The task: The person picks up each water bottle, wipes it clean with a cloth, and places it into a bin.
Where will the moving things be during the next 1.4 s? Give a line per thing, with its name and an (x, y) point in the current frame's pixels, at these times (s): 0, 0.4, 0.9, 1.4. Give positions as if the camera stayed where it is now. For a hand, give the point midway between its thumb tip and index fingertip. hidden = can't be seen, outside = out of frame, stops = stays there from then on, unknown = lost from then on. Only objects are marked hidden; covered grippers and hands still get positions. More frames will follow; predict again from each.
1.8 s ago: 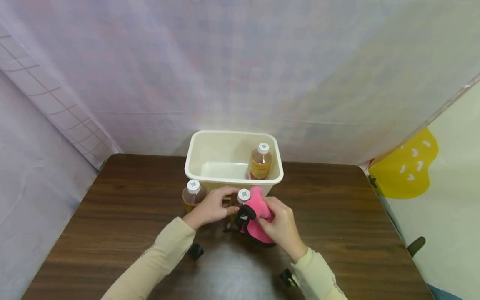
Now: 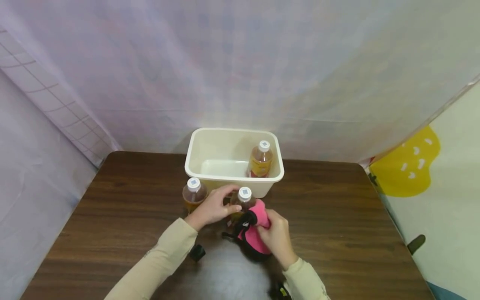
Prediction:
pink cloth with black trim: (254, 228) (253, 215) (253, 228) (251, 236)
right hand: (265, 217) (262, 206) (266, 221) (263, 227)

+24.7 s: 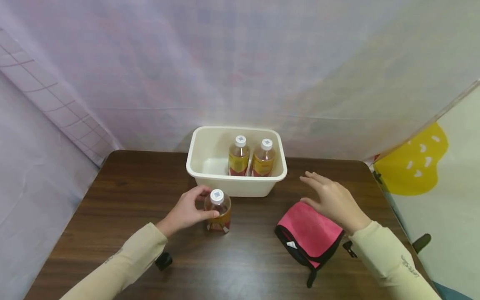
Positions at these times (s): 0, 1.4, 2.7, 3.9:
pink cloth with black trim: (308, 236) (307, 235) (304, 238) (261, 223)
right hand: (305, 188) (302, 228) (302, 230) (269, 215)

